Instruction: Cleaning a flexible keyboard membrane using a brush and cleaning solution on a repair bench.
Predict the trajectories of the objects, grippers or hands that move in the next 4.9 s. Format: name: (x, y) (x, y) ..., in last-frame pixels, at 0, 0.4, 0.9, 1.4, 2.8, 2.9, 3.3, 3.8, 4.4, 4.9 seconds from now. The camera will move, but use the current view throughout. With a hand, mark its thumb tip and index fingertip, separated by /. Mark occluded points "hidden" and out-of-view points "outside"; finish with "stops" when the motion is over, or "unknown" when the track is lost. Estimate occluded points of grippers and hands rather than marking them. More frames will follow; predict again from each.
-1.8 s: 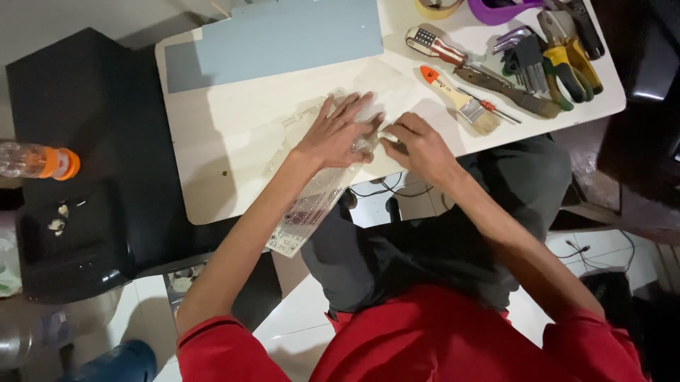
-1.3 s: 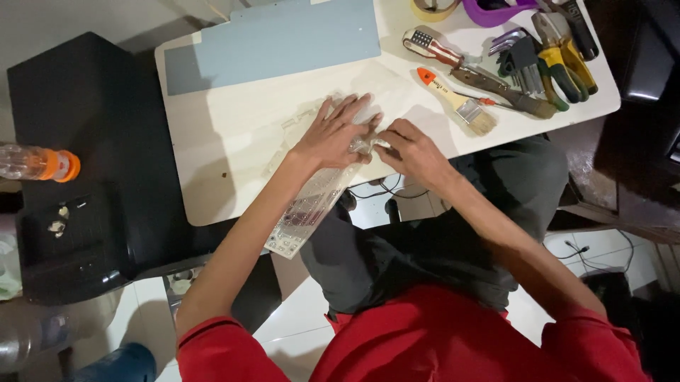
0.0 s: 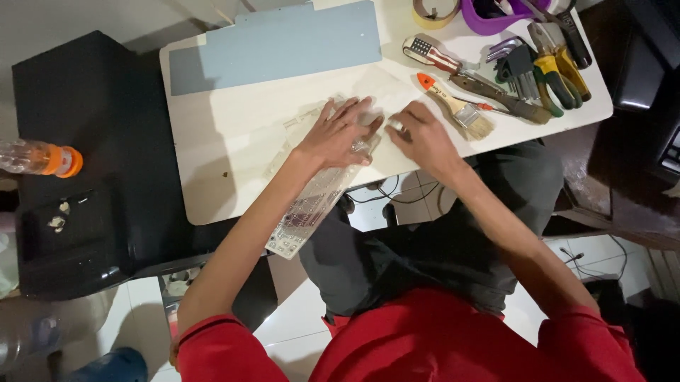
small white eraser: (395, 125) (403, 120) (402, 122) (400, 120) (391, 132) (380, 148) (383, 140) stops
right hand: (389, 129)/(392, 121) (395, 120)/(399, 114) (394, 122)/(398, 116) (392, 121)/(396, 113) (387, 135)/(386, 129) (376, 149)/(374, 144) (377, 145)/(377, 138) (378, 151)/(374, 141) (379, 149)/(375, 140) (378, 144)/(371, 138)

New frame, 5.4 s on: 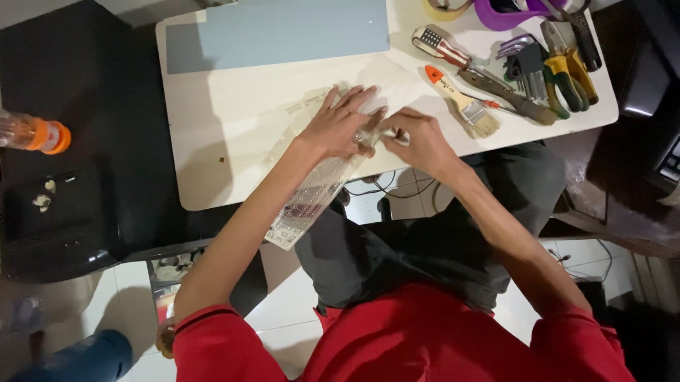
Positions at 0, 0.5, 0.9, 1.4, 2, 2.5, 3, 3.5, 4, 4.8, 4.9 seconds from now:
small white eraser: (389, 133) (385, 135) (392, 131) (395, 126) (394, 126) (383, 138) (386, 133) (397, 122) (405, 116) (391, 121) (400, 109)
left hand: (377, 159)/(374, 125) (374, 159)/(381, 118) (376, 158)/(375, 121) (376, 159)/(371, 124) (373, 158)/(372, 124) (373, 159)/(375, 126) (371, 157)/(385, 111) (370, 157)/(382, 114) (368, 156)/(372, 135) (375, 158)/(370, 125) (373, 157)/(368, 127)
right hand: (382, 140)/(377, 130) (381, 143)/(375, 135) (383, 138)/(379, 130) (387, 132)/(382, 124) (383, 132)/(383, 123) (377, 142)/(374, 134) (381, 137)/(375, 130) (389, 125)/(385, 118) (397, 119)/(394, 109) (386, 128)/(384, 120) (396, 112)/(396, 105)

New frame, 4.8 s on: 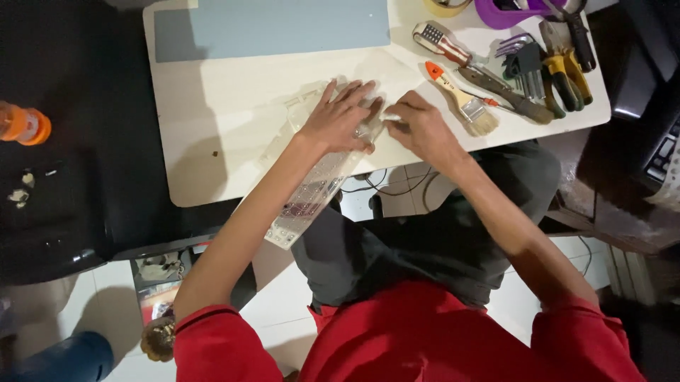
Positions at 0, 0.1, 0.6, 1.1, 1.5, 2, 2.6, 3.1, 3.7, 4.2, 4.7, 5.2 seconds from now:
small white eraser: (392, 117) (401, 105) (399, 101) (399, 105) (398, 106) (384, 123) (390, 120) (391, 120) (387, 133) (394, 122) (408, 112) (428, 105)
left hand: (375, 154)/(370, 121) (373, 154)/(367, 123) (370, 152)/(364, 124) (372, 152)/(366, 123) (372, 153)/(364, 124) (372, 152)/(366, 124) (372, 154)/(377, 104) (371, 156)/(369, 113) (371, 153)/(370, 115) (375, 155)/(369, 121) (375, 155)/(372, 118) (369, 153)/(379, 102)
right hand: (386, 124)/(385, 116) (397, 108)/(397, 101) (397, 107)/(396, 99) (397, 113)/(396, 106) (399, 114)/(396, 106) (384, 134)/(380, 125) (386, 129)/(386, 121) (388, 126)/(387, 117) (381, 141)/(378, 135) (385, 133)/(385, 122) (398, 114)/(398, 105) (466, 86)/(464, 79)

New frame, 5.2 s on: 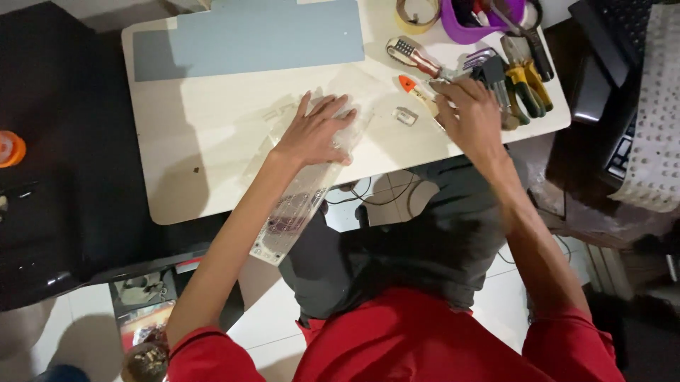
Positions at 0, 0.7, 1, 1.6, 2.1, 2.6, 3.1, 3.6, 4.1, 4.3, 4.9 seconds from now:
paintbrush with orange-tipped wooden handle: (432, 108) (433, 100) (404, 83) (387, 101) (391, 133) (388, 140) (384, 106) (421, 115) (424, 148) (423, 158) (439, 148)
left hand: (350, 164)/(356, 115) (346, 146)/(354, 115) (342, 153)/(351, 116) (346, 153)/(344, 124) (345, 152)/(353, 118) (350, 151)/(348, 105) (340, 155)/(337, 78) (345, 151)/(352, 106) (343, 152)/(353, 111) (341, 152)/(350, 112) (342, 152)/(353, 119)
right hand: (437, 98)/(434, 91) (427, 118)/(441, 101) (396, 96)/(401, 91) (377, 111)/(383, 103) (383, 152)/(379, 142) (382, 161)/(369, 150) (375, 119)/(368, 113) (406, 131)/(402, 117) (417, 165)/(408, 154) (414, 172)/(405, 166) (427, 159)/(424, 148)

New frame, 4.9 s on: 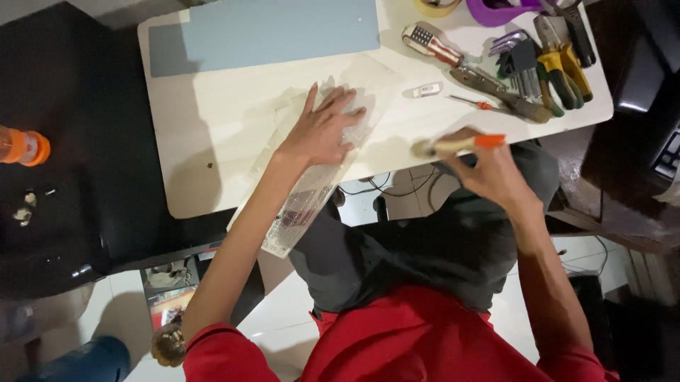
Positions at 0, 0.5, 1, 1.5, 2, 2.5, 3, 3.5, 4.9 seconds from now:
paintbrush with orange-tipped wooden handle: (455, 145) (398, 83) (387, 59) (370, 134) (359, 134) (360, 131) (366, 137) (365, 147) (371, 167)
left hand: (352, 148)/(365, 113) (348, 158)/(361, 135) (353, 160)/(361, 141) (349, 148)/(355, 126) (347, 164)/(283, 124) (352, 168)/(337, 152) (355, 162)/(341, 150) (335, 151)/(336, 147) (339, 145)/(333, 117)
right hand: (441, 157)/(439, 146) (393, 90)/(400, 82) (388, 65)/(386, 53) (364, 147)/(365, 142) (361, 143)/(361, 138) (357, 140)/(364, 141) (369, 146)/(368, 146) (367, 158)/(359, 137) (356, 173)/(353, 152)

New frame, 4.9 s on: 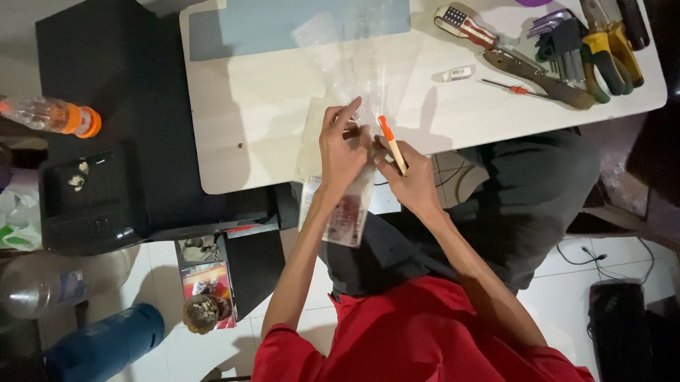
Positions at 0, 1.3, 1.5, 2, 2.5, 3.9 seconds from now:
transparent keyboard membrane: (348, 129) (362, 121) (364, 122) (361, 122) (361, 117) (356, 126)
paintbrush with orange-tipped wooden handle: (395, 151) (388, 147) (386, 149) (402, 139) (508, 74) (474, 73)
left hand: (364, 129)/(360, 100) (383, 100)/(379, 70) (402, 121)/(379, 68) (373, 117)/(366, 81) (371, 114)/(370, 88) (367, 125)/(379, 105)
right hand: (380, 157)/(378, 136) (377, 169)/(386, 146) (377, 168)/(385, 156) (390, 156)/(398, 126) (512, 82)/(513, 60) (456, 85)/(453, 64)

